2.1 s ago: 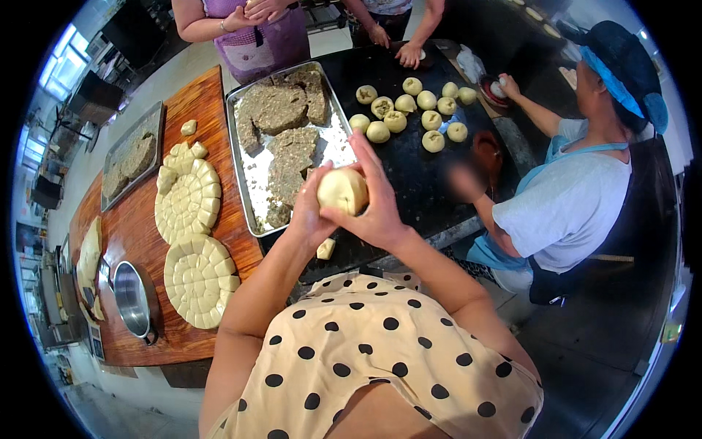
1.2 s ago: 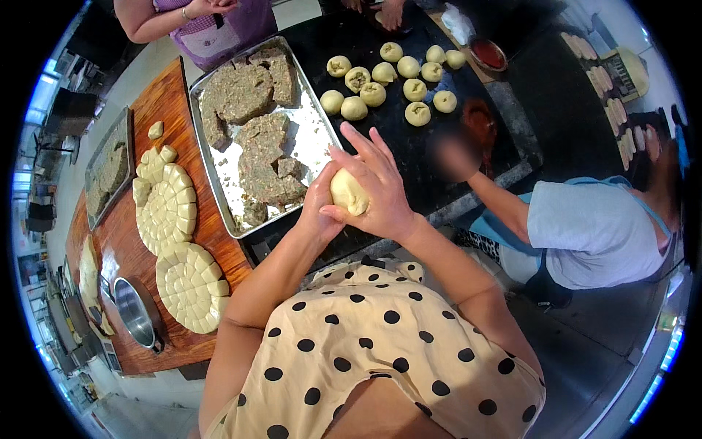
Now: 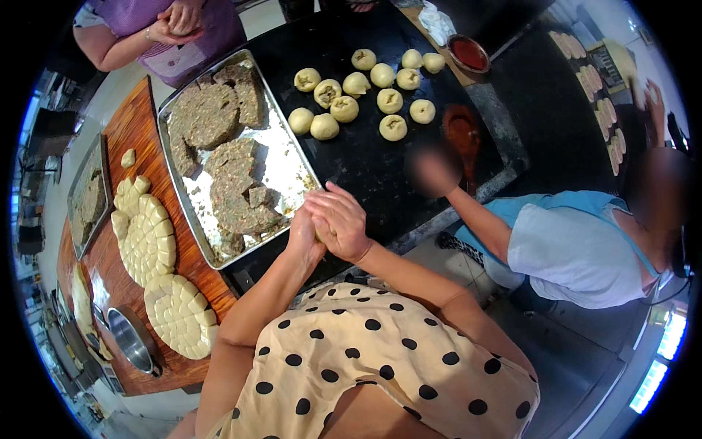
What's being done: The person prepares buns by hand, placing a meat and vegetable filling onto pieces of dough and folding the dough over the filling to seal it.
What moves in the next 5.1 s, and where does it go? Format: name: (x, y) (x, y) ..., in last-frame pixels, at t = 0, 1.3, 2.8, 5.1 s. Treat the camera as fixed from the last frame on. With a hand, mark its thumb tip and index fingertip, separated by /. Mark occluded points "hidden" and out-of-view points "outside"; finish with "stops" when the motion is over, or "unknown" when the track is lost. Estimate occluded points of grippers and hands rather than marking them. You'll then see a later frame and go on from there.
round filled dough bun: (320, 228) (368, 139) stops
pale dough piece: hidden (346, 252) (348, 236) (284, 279)
left hand: (311, 194)/(322, 190) (348, 261)/(345, 232) (310, 273)/(317, 271) (276, 274)/(286, 264)
right hand: (318, 212)/(310, 201) (364, 234)/(359, 226) (345, 194)/(364, 176) (284, 202)/(275, 179)

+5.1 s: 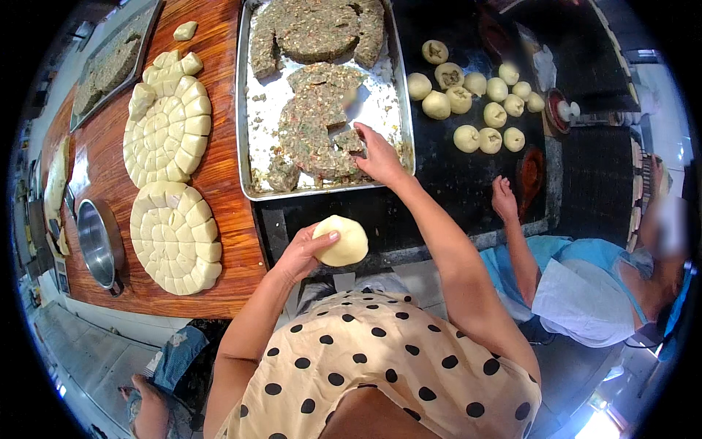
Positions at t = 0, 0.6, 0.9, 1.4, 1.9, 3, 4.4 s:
pale dough piece: (341, 241) (335, 187) (347, 184) (388, 184) (391, 180) (363, 185) (327, 195)
chunk of brown filling: (349, 143) (366, 149) (351, 179) (388, 195) (388, 197) (360, 200) hidden
left hand: (337, 234)/(344, 225) (316, 169)/(331, 167) (330, 156)/(346, 152) (389, 175)/(394, 157) (386, 160)/(389, 146) (347, 156)/(366, 153) (299, 142)/(329, 132)
right hand: (357, 156)/(359, 128) (366, 163)/(378, 134) (348, 201)/(361, 160) (416, 153)/(395, 143) (419, 152)/(394, 144) (377, 154)/(369, 138) (349, 164)/(350, 133)

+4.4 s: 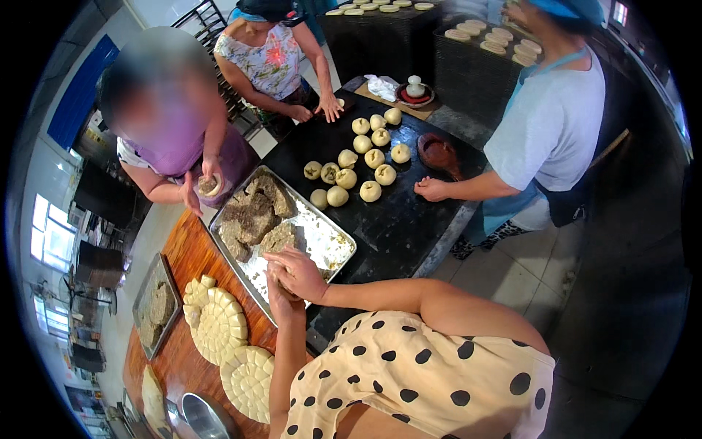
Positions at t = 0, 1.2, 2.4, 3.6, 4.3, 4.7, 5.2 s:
pale dough piece: (291, 288) hidden (312, 261) (312, 271) (302, 278) (308, 275) (314, 269)
chunk of brown filling: hidden hidden hidden hidden (303, 278) (310, 273) (318, 268)
left hand: (259, 274)/(277, 262) (277, 262)/(300, 266) (294, 251)/(304, 246) (305, 264)/(306, 250) (299, 269)/(290, 252) (299, 268)/(302, 254) (300, 266)/(301, 239)
right hand: (274, 264)/(267, 253) (284, 265)/(281, 259) (296, 247)/(287, 248) (315, 297)/(289, 246) (301, 299)/(280, 257) (305, 293)/(282, 261) (302, 281)/(291, 255)

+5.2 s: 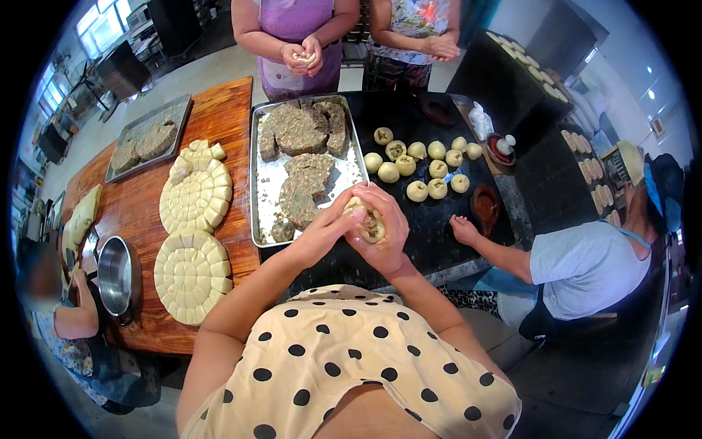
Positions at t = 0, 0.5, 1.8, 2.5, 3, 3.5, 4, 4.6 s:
pale dough piece: (365, 221) (350, 212) (350, 214) (349, 214) (371, 227) (349, 222) (345, 228) (339, 239)
chunk of brown filling: (370, 223) (354, 214) hidden hidden hidden hidden hidden hidden
left hand: (359, 209)/(366, 186) (334, 186)/(357, 171) (343, 176)/(374, 168) (347, 169)/(386, 177) (354, 177)/(383, 191) (342, 199)/(356, 202) (332, 201)/(353, 203) (332, 207)/(348, 215)
right hand: (346, 223)/(360, 194) (334, 219)/(361, 173) (346, 206)/(350, 187) (345, 210)/(354, 180) (366, 221)/(365, 204) (341, 221)/(348, 193) (325, 231)/(345, 196) (321, 250)/(333, 196)

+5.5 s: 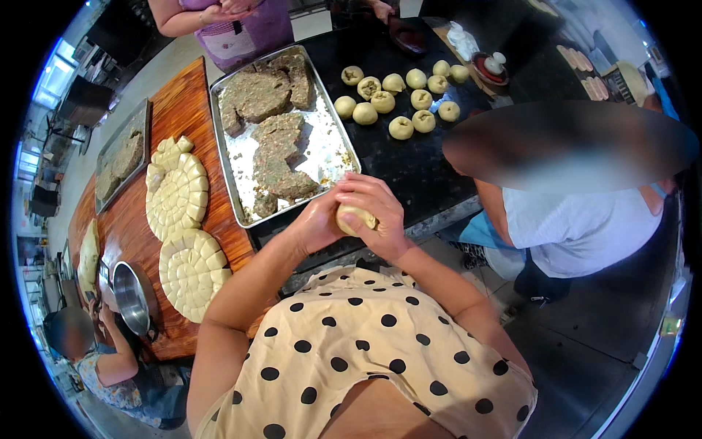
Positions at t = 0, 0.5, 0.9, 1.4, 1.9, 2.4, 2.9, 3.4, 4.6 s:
pale dough piece: (354, 218) (377, 203) (436, 143) (466, 101) (442, 108) stops
strip of cut dough segments: (215, 295) (215, 295) (215, 295) (215, 295) (215, 295) (230, 290) (221, 293) (251, 290) (319, 232)
left hand: (343, 184)/(366, 189) (366, 182)/(379, 186) (381, 164)/(388, 172) (327, 214)/(337, 217) (249, 285)/(246, 282) (203, 317)/(207, 316) (213, 325)/(219, 315) (227, 312)/(239, 298) (403, 210)/(411, 180)
right hand: (339, 218)/(341, 194) (369, 191)/(363, 174) (451, 130)/(435, 132) (467, 98)/(469, 97) (317, 182)/(312, 177) (209, 234)/(216, 217) (215, 247)/(222, 241) (266, 244)/(268, 246) (423, 201)/(424, 180)

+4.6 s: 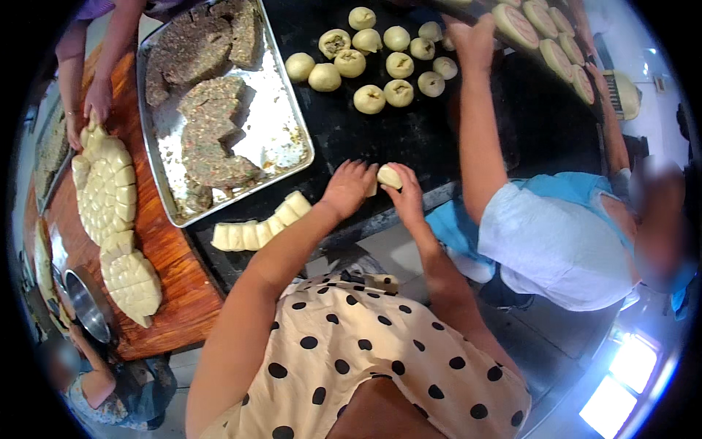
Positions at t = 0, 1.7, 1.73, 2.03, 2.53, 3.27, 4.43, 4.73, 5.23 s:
pale dough piece: (389, 177) (360, 179) (360, 180) (367, 186) (365, 186) (256, 216) (244, 190) (250, 178) (257, 164)
small squarish dough piece: (369, 187) (321, 186) stops
chunk of brown filling: (244, 170) (244, 170) (244, 170) (244, 170) (244, 170) (244, 170) (256, 177) (251, 165) (258, 158)
left hand: (362, 197)/(375, 165) (327, 234)/(333, 208) (325, 236)/(331, 210) (322, 238)/(326, 215) (319, 231)/(320, 213) (253, 214)/(263, 205) (232, 168)/(249, 158) (223, 161)/(241, 150) (238, 158)/(243, 137)
right hand: (386, 187)/(391, 164) (353, 157)/(375, 136) (351, 163)/(371, 141) (362, 167)/(380, 145) (372, 184)/(381, 177) (276, 167)/(277, 140) (257, 194)/(249, 163) (273, 140)/(270, 120) (265, 132)/(254, 133)

